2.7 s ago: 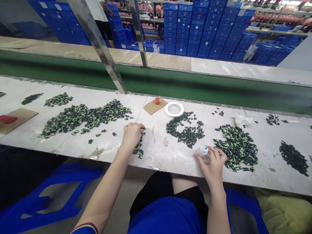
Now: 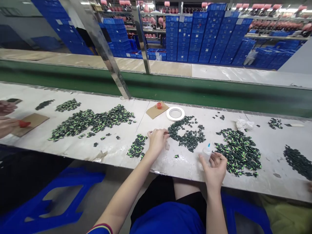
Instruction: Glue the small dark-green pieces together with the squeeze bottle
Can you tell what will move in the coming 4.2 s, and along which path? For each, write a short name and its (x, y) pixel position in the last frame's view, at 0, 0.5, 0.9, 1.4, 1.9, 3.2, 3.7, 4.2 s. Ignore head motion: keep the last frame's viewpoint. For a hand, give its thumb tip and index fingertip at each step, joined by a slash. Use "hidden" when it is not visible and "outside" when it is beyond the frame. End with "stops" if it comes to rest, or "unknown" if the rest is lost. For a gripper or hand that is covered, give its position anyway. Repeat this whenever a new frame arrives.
small dark piece with lime stripe: (176, 157) (176, 157) (177, 156) (179, 157) (183, 160) (184, 169) (184, 171) hidden
small dark-green piece: hidden hidden (185, 157) (182, 157) (183, 160) (185, 169) (185, 171) hidden
left hand: (168, 135)/(171, 135) (180, 144)/(184, 145) (179, 157)/(181, 155) (176, 158)/(179, 157) (179, 161)/(182, 160) (181, 166)/(187, 169) (181, 169)/(188, 173) (143, 137)/(147, 136)
right hand: (201, 155)/(214, 154) (187, 163)/(197, 158) (187, 159)/(185, 159) (182, 158)/(180, 161) (183, 163)/(182, 162) (185, 170)/(184, 171) (184, 172)/(184, 175) (223, 162)/(228, 155)

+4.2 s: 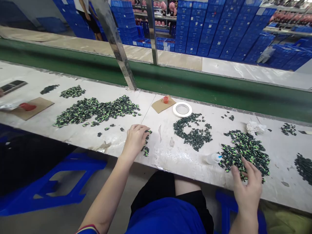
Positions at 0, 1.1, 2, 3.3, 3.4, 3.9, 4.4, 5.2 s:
clear squeeze bottle with blue nozzle: (212, 159) (203, 161) (196, 160) (174, 144) stops
small dark piece with lime stripe: hidden (177, 155) (177, 156) (163, 154) (165, 156) (172, 159) (175, 158) (184, 164)
small dark-green piece: hidden hidden hidden hidden hidden hidden (185, 152) (186, 164)
left hand: (148, 132)/(152, 131) (175, 155)/(177, 152) (176, 155)/(176, 154) (160, 156)/(162, 155) (161, 157)/(163, 157) (169, 160)/(171, 160) (172, 160)/(175, 157) (182, 165)/(185, 164)
right hand: (231, 166)/(235, 159) (201, 157)/(200, 163) (194, 157)/(195, 165) (185, 141)/(187, 142) (184, 141)/(185, 142) (184, 138)/(182, 138) (187, 150)/(185, 151) (186, 166)/(187, 159)

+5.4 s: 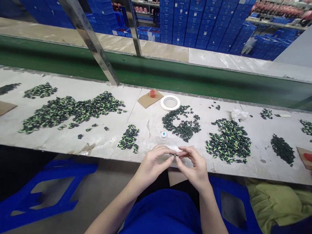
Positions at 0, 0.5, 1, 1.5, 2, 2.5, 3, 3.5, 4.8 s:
clear squeeze bottle with blue nozzle: (163, 136) (163, 136) (163, 136) (165, 139) (181, 144) (174, 145) (173, 145) (172, 145) (156, 142)
small dark piece with lime stripe: hidden hidden hidden hidden (160, 147) (158, 146) (159, 146) (158, 147) (142, 145)
left hand: (173, 157)/(177, 155) (176, 160)/(180, 158) (138, 134)/(140, 132) (139, 130)/(142, 134) (158, 147)/(159, 148) (156, 145)/(155, 147) (156, 146)/(156, 147) (156, 146)/(156, 147) (139, 148)/(141, 147)
right hand: (177, 158)/(178, 148) (178, 161)/(179, 152) (195, 146)/(199, 139) (160, 143)/(165, 137) (180, 143)/(180, 146) (174, 142)/(174, 148) (175, 141)/(174, 149) (174, 141)/(174, 149) (177, 133)/(178, 135)

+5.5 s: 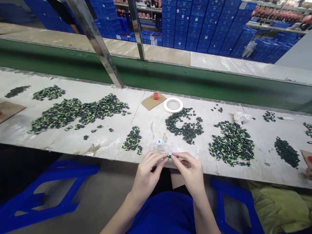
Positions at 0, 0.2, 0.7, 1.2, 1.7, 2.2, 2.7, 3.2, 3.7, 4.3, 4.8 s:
clear squeeze bottle with blue nozzle: (159, 144) (159, 144) (159, 144) (159, 144) (159, 144) (159, 144) (159, 144) (160, 144) (183, 145) (200, 147) (193, 150)
small dark piece with lime stripe: (169, 157) (171, 158) (178, 160) (180, 166) hidden hidden hidden hidden hidden hidden hidden
small dark-green piece: (171, 156) (172, 158) (179, 160) (181, 166) hidden hidden hidden hidden hidden hidden hidden
small pile of lime-striped dark pieces: (132, 140) (132, 140) (132, 140) (132, 140) (132, 140) (132, 140) (132, 140) (132, 140) (133, 139) (142, 140) (149, 141)
left hand: (165, 160)/(170, 157) (167, 160)/(172, 158) (175, 162)/(179, 160) (178, 164)/(181, 164) (199, 176)/(200, 160) (186, 197)/(191, 193) (157, 170)/(162, 169) (139, 127)/(141, 126) (158, 142)/(162, 141) (162, 149)/(164, 133) (158, 150)/(159, 150)
right hand: (172, 157)/(170, 156) (174, 159)/(171, 158) (180, 163)/(178, 163) (181, 165)/(182, 159) (217, 155)/(217, 152) (168, 130)/(165, 120) (176, 143)/(176, 129) (157, 148)/(160, 139) (178, 149)/(184, 144) (201, 148)/(197, 144) (193, 148)/(191, 148)

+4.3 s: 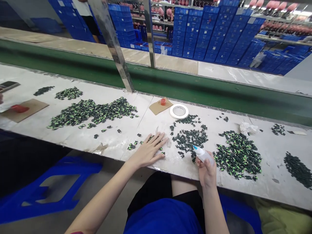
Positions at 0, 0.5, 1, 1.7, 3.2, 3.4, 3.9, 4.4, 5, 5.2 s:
clear squeeze bottle with blue nozzle: (203, 155) (197, 157) (183, 158) (183, 158) (174, 152) stops
small dark piece with lime stripe: hidden (163, 154) (165, 156) (165, 155) (157, 161) (164, 167) (181, 169) (180, 164) (182, 165) (182, 165)
small dark-green piece: hidden hidden hidden hidden hidden hidden (202, 159) (183, 164) stops
small pile of lime-striped dark pieces: (146, 143) (154, 144) stops
left hand: (165, 154)/(168, 138) (161, 155)/(162, 155) (163, 155)/(165, 157) (163, 154)/(164, 158) (155, 164)/(156, 160) (162, 169)/(164, 166) (178, 169)/(182, 168) (177, 164)/(182, 162) (179, 167)/(183, 165) (181, 168)/(184, 165)
right hand: (204, 157)/(201, 152) (196, 156)/(194, 156) (180, 155)/(181, 161) (180, 155)/(181, 162) (166, 158)/(177, 146) (199, 158)/(201, 156) (203, 158)/(201, 161) (184, 166)/(181, 163) (183, 168)/(179, 167) (184, 169)/(181, 169)

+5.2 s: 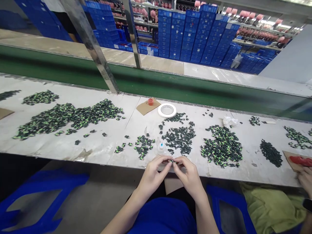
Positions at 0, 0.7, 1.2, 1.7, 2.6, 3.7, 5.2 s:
clear squeeze bottle with blue nozzle: (161, 147) (161, 147) (161, 147) (166, 150) (180, 155) (177, 154) (161, 142)
small dark piece with lime stripe: hidden hidden hidden hidden (162, 155) (162, 154) (155, 154)
left hand: (171, 163)/(173, 160) (173, 164)/(180, 164) (149, 151)/(153, 148) (151, 147)/(155, 149) (158, 155)/(162, 150) (159, 154)/(161, 153) (151, 157)/(155, 154)
right hand: (174, 164)/(171, 164) (176, 164)/(178, 169) (195, 151)/(202, 146) (162, 154)/(166, 150) (181, 152)/(181, 156) (179, 151)/(179, 158) (192, 145)/(190, 149)

